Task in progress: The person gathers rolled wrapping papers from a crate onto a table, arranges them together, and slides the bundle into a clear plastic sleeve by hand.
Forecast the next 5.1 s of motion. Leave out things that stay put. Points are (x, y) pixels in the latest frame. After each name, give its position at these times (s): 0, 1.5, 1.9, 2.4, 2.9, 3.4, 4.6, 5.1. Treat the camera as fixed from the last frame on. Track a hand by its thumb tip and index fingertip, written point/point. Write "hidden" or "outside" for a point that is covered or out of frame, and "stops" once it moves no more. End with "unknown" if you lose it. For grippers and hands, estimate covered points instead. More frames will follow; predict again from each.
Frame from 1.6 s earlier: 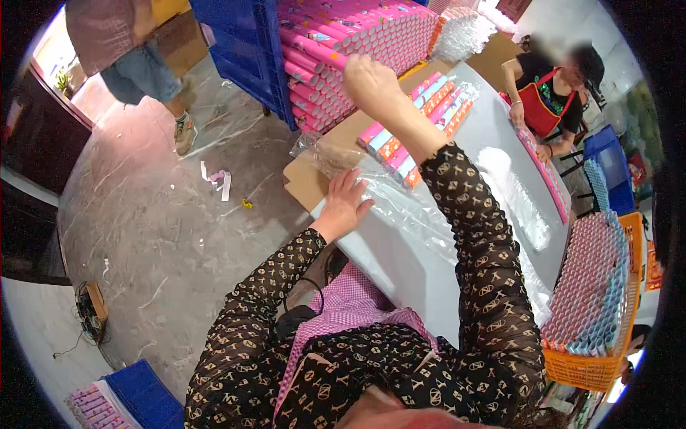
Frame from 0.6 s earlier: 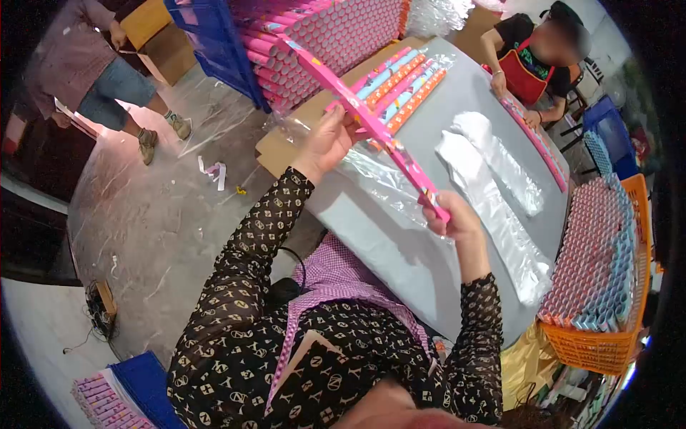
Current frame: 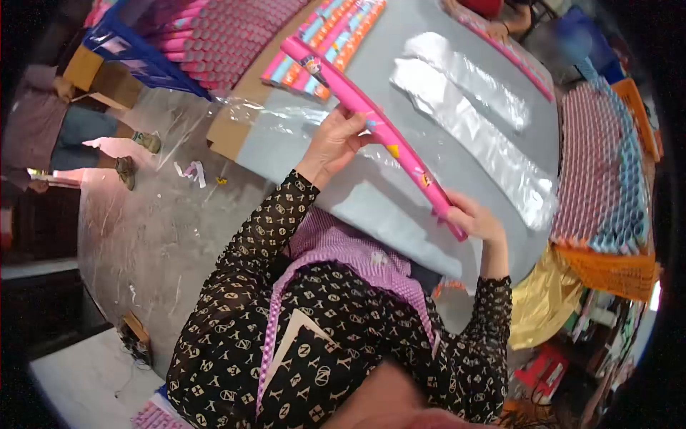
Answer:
pink patterned wrapping paper roll: (384, 131) (468, 208) (471, 206) (473, 203) (474, 204) (482, 209) (476, 204) (479, 202)
left hand: (362, 111)/(365, 101) (397, 143)/(403, 129) (395, 156)/(402, 143) (399, 157)/(404, 150) (401, 158)/(406, 151) stops
right hand: (446, 212)/(436, 195) (486, 235)/(488, 216) (486, 227)/(489, 211) (485, 224)/(492, 210) (488, 225)/(494, 208) (482, 237)/(495, 218) (515, 216)/(521, 205) (638, 137)/(642, 133)

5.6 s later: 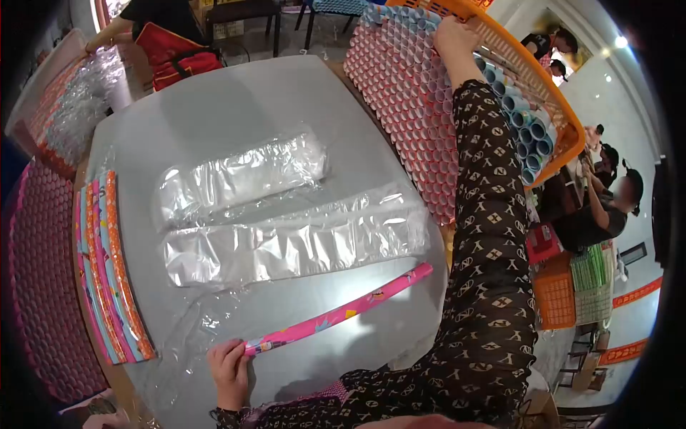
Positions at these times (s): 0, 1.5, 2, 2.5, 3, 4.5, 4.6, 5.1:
pink patterned wrapping paper roll: (343, 313) (341, 320) (340, 325) (338, 329) (339, 320) (332, 311) (333, 311) (348, 306)
light blue patterned wrapping paper roll: hidden (482, 45) (578, 70) (502, 186) (373, 320) (340, 326) (339, 326) (347, 323)
left hand: (245, 357)/(242, 349) (247, 358)/(243, 351) (245, 358)/(241, 351) (246, 355)/(241, 348) (239, 347)/(238, 336) (254, 370)/(247, 348) (254, 369)/(247, 345) (256, 364)/(251, 341)
right hand: (446, 28)/(454, 21) (435, 34)/(437, 32) unknown

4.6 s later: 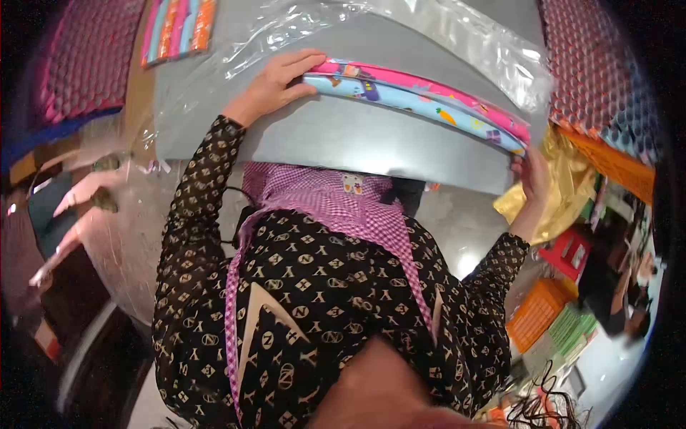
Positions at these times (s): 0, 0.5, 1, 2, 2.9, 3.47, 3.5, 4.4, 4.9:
pink patterned wrapping paper roll: (431, 88) (447, 95) (438, 93) (432, 89) (445, 95) (446, 93) (446, 92) (431, 87) (436, 90)
right hand: (528, 147)/(521, 144) (525, 155)/(525, 148) (521, 148)/(521, 142) (524, 140)/(528, 133) (528, 142)/(531, 138) (542, 126)/(546, 120) (542, 124)/(546, 118) (517, 27)/(515, 18) (589, 78)/(590, 65)

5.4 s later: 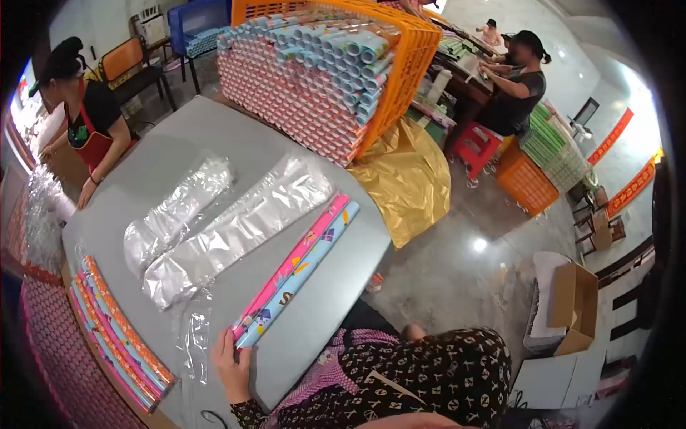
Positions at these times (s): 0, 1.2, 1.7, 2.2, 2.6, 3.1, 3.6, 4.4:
light blue patterned wrapping paper roll: (302, 272) (298, 277) (295, 280) (290, 281) (290, 277) (293, 277) stops
right hand: (407, 330)/(408, 330) (397, 344)/(398, 342) (422, 325)/(422, 322) (290, 110)/(284, 100) (254, 65)/(252, 63) (252, 50)/(252, 49) (258, 48)/(257, 47) (225, 56)/(224, 51)

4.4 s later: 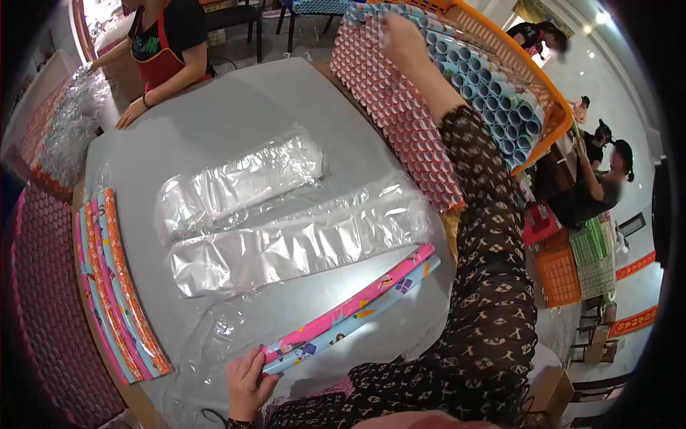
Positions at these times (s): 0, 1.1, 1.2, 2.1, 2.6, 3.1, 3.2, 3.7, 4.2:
pink patterned wrapping paper roll: (354, 305) (350, 307) (349, 306) (353, 312) (349, 318) (352, 321) (347, 322) (346, 321) hidden
light blue patterned wrapping paper roll: (359, 320) (355, 322) (355, 321) (357, 327) (355, 331) (354, 333) (352, 334) (352, 334) hidden
orange patterned wrapping paper roll: hidden (410, 35) (408, 35) (348, 71) (348, 209) (328, 307) (346, 319) (359, 319) (354, 315)
right hand: (376, 31)/(377, 26) (381, 21)/(371, 16) (359, 19)/(350, 16) (293, 84)/(269, 88) (363, 321)/(356, 319) (434, 321)/(427, 311) (444, 315)/(437, 305) (445, 297)/(437, 288) (436, 284)/(427, 275)

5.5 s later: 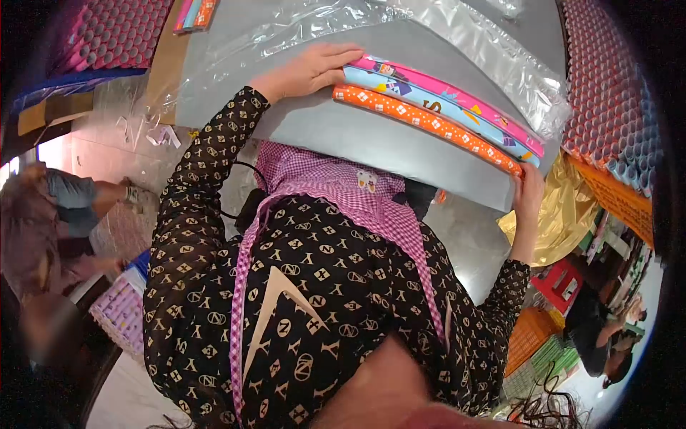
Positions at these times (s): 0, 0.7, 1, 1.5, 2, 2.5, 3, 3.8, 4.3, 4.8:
pink patterned wrapping paper roll: (463, 98) (472, 123) (484, 130) (495, 134) (497, 134) (497, 133) (498, 133) (502, 141) (504, 151) (503, 159)
light blue patterned wrapping paper roll: (453, 113) (458, 125) (468, 128) (485, 146) (490, 148) (489, 146) (491, 148) (494, 154) (496, 164) (496, 171)
orange patterned wrapping paper roll: (437, 125) (439, 135) (455, 139) (472, 157) (480, 160) (481, 158) (484, 162) (487, 166) (488, 172) (489, 179)
left hand: (340, 74)/(359, 54) (379, 131)/(383, 81) (403, 142)/(405, 96) (411, 154)/(416, 106) (411, 147)/(412, 100) (412, 144)/(418, 99) (410, 143)/(418, 103) (412, 142)/(418, 106) (412, 132)/(408, 88) (404, 133)/(401, 90)
right hand: (516, 176)/(523, 163) (513, 170)/(519, 158) (517, 163)/(523, 152) (561, 169)/(563, 159) (557, 172)/(557, 158) (554, 162)/(556, 154) (562, 164)/(563, 155) (493, 166)/(518, 128) (452, 166)/(464, 116) (451, 166)/(462, 115)

